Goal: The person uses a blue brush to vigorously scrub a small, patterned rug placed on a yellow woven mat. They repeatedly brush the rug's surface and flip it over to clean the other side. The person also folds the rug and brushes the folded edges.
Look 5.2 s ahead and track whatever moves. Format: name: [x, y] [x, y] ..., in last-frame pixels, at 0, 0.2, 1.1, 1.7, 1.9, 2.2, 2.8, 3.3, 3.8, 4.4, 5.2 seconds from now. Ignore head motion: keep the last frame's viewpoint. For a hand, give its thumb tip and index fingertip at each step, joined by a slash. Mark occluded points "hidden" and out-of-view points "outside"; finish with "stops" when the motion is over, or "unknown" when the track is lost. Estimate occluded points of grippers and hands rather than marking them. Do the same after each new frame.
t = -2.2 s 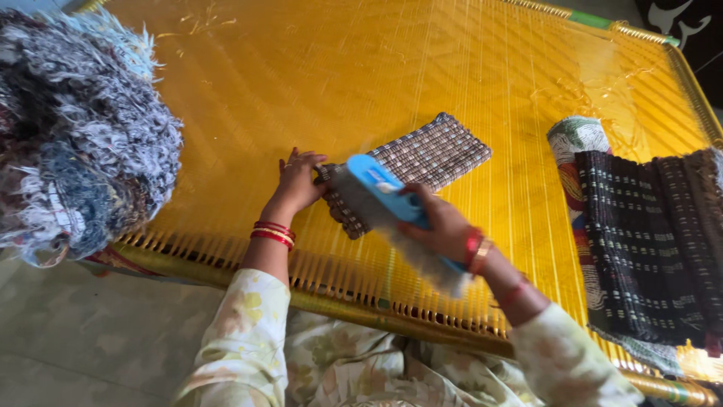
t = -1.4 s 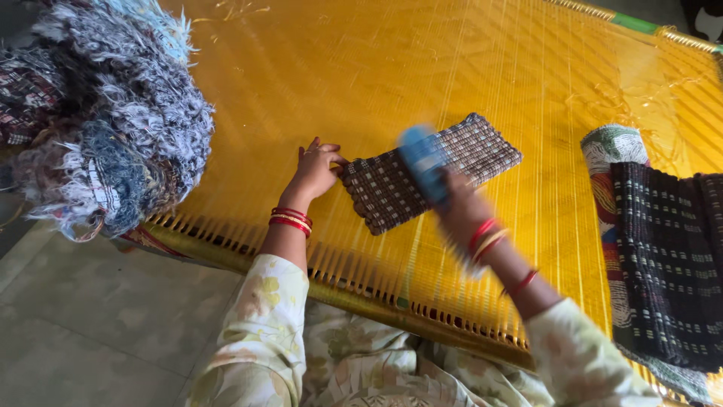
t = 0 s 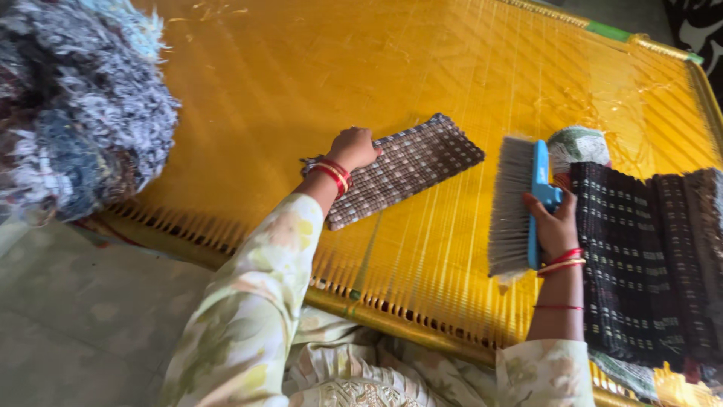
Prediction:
blue brush with grey bristles: [528, 203] [528, 206] [529, 201] [365, 188] [374, 184] [472, 156] [477, 160] [320, 211] [307, 198] [343, 161] [322, 225]
small brown checkered rug: [395, 168] [402, 168] [372, 164] [347, 163] stops
left hand: [380, 152]/[365, 144] [390, 151]/[372, 143] [379, 194]/[380, 178] [322, 194]/[289, 147] [323, 199]/[290, 148] [326, 200]/[291, 148] [316, 197]/[291, 152] [250, 134]/[267, 143] [234, 129]/[257, 133] [234, 125]/[252, 132] [238, 127]/[261, 136]
right hand: [526, 198]/[550, 188] [526, 200]/[552, 187] [523, 201]/[551, 186] [366, 202]/[378, 160] [373, 194]/[383, 153] [452, 161]/[474, 130] [460, 157]/[483, 128] [331, 220]/[339, 181] [311, 203]/[318, 161] [329, 169]/[341, 129] [331, 249]/[332, 210]

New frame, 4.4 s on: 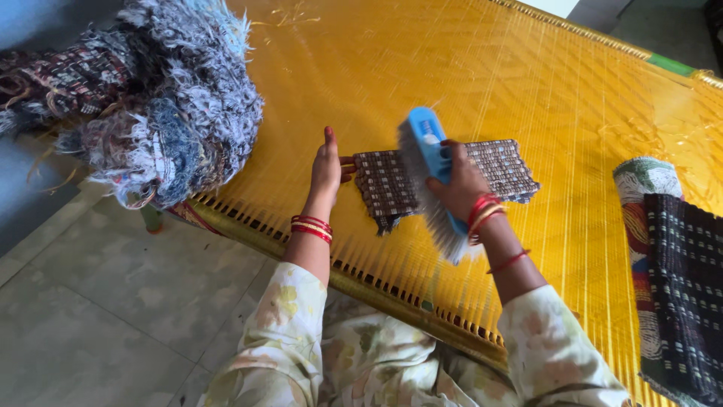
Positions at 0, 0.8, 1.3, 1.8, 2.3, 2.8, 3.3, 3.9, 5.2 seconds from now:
blue brush with grey bristles: [435, 179] [406, 239] [533, 198] [496, 182] [375, 207] [398, 202] [521, 212] [470, 183] [439, 189]
left hand: [326, 132]/[333, 140] [327, 135]/[337, 145] [328, 133]/[341, 145] [321, 133]/[337, 146] [300, 128]/[321, 140] [311, 129]/[332, 140] [370, 180]/[365, 156] [369, 182]/[366, 157] [346, 167]/[350, 138]
right hand: [421, 184]/[435, 147] [413, 264]/[417, 225] [518, 187]/[542, 169] [487, 184]/[513, 149] [387, 212]/[401, 168] [403, 208]/[415, 169] [513, 210]/[539, 179] [467, 182]/[492, 145] [433, 201]/[449, 161]

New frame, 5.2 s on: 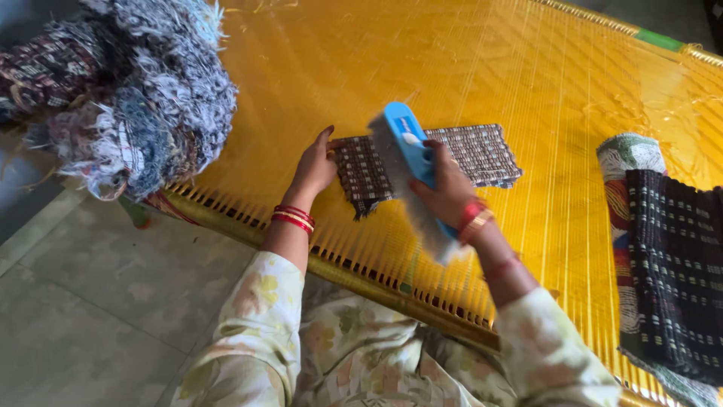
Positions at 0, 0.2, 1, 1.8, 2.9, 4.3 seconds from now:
blue brush with grey bristles: [419, 173] [398, 191] [474, 192] [555, 186] [607, 220] [603, 216]
small brown checkered rug: [427, 164] [427, 164] [427, 164] [427, 164] [451, 170] [455, 172]
left hand: [328, 155]/[330, 125] [326, 158]/[324, 122] [360, 176]/[342, 132] [360, 179]/[343, 135] [459, 191]/[464, 187] [440, 130]/[437, 113]
right hand: [413, 185]/[429, 143] [397, 205]/[403, 163] [470, 199]/[487, 159] [548, 183]/[572, 161] [610, 212]/[632, 203] [604, 212]/[631, 203]

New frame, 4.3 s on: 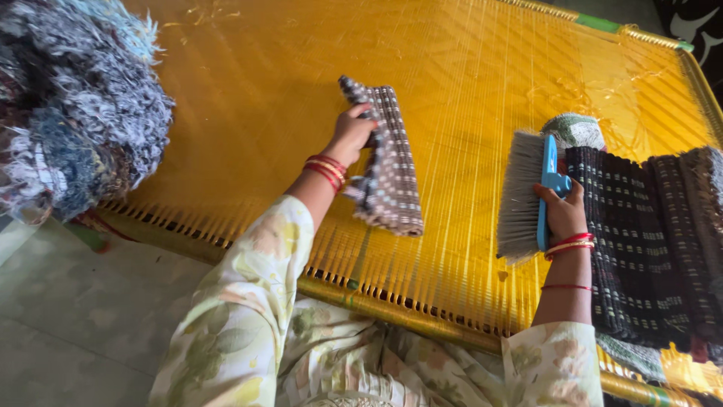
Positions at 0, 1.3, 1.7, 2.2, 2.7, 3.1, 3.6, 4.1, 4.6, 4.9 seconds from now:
blue brush with grey bristles: [539, 192] [396, 133] [424, 131] [411, 127] [420, 140] [424, 162] [399, 171] [377, 133] [390, 194] [478, 284]
small brown checkered rug: [386, 161] [350, 151] stops
left hand: [377, 122]/[375, 105] [354, 176]/[343, 134] [355, 178]/[342, 139] [354, 178]/[341, 136] [356, 178]/[342, 134] [355, 184]/[341, 133] [355, 183]/[342, 131] [354, 183]/[336, 126] [356, 183]/[328, 122] [357, 181]/[340, 120]
right hand: [537, 188]/[563, 177] [390, 133]/[406, 108] [410, 129]/[432, 100] [397, 132]/[418, 99] [410, 146]/[431, 111] [416, 160]/[437, 127] [395, 175]/[414, 141] [372, 137]/[390, 101] [380, 198]/[393, 159] [454, 280]/[457, 232]

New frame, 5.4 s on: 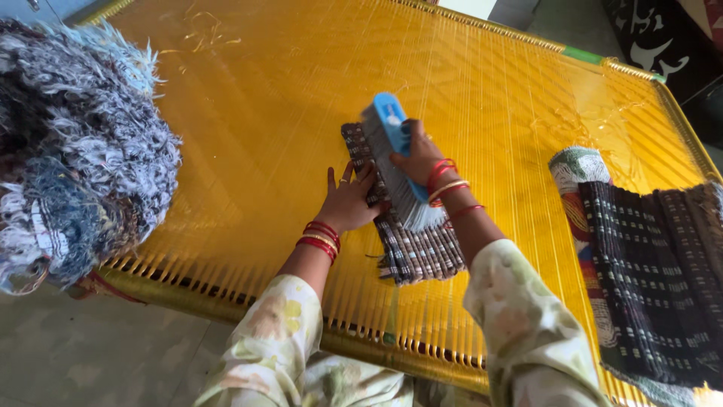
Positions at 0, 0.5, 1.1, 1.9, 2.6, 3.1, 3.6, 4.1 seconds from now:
blue brush with grey bristles: [401, 156] [524, 306] [414, 150] [530, 249] [444, 198] [518, 247] [399, 162] [535, 309]
left hand: [387, 207]/[373, 169] [389, 202]/[374, 166] [398, 210]/[387, 173] [403, 202]/[382, 165] [387, 188]/[372, 158] [387, 190]/[367, 156] [385, 195]/[364, 156] [386, 197]/[363, 155]
right hand: [395, 158]/[411, 125] [517, 313]/[507, 265] [409, 152]/[426, 118] [517, 256]/[525, 209] [443, 205]/[451, 170] [503, 254]/[509, 207] [395, 169]/[403, 130] [524, 312]/[514, 267]

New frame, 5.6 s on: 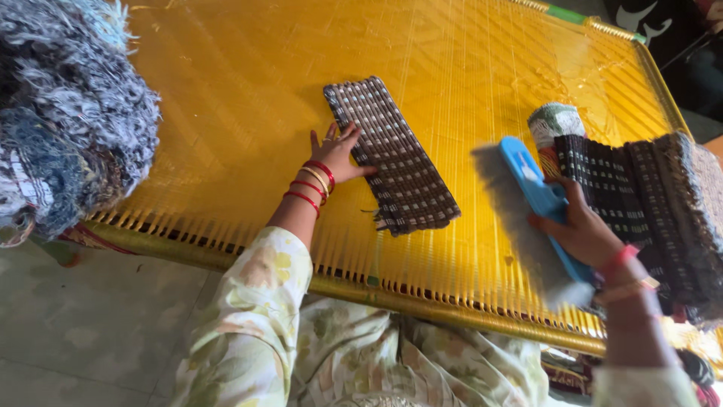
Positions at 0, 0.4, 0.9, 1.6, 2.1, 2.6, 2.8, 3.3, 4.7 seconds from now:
blue brush with grey bristles: [539, 215] [499, 196] [511, 188] stops
small brown checkered rug: [391, 155] [391, 155] [392, 155] [396, 160] [420, 173] [618, 187] [644, 210] [638, 213] [642, 230]
left hand: [375, 175]/[359, 128] [372, 174]/[360, 133] [370, 153]/[356, 133] [373, 148]/[369, 149] [399, 158]/[383, 148] [575, 170]/[556, 150] [605, 188]/[580, 169] [590, 197]/[575, 171] [381, 104]/[376, 94]
right hand: [531, 222]/[545, 183] [490, 198]/[520, 164] [422, 175]/[438, 153] [418, 159]/[433, 147] [446, 162]/[455, 147] [658, 187]/[676, 171] [681, 208]/[695, 198] [666, 224]/[677, 211] [530, 199]/[560, 172]

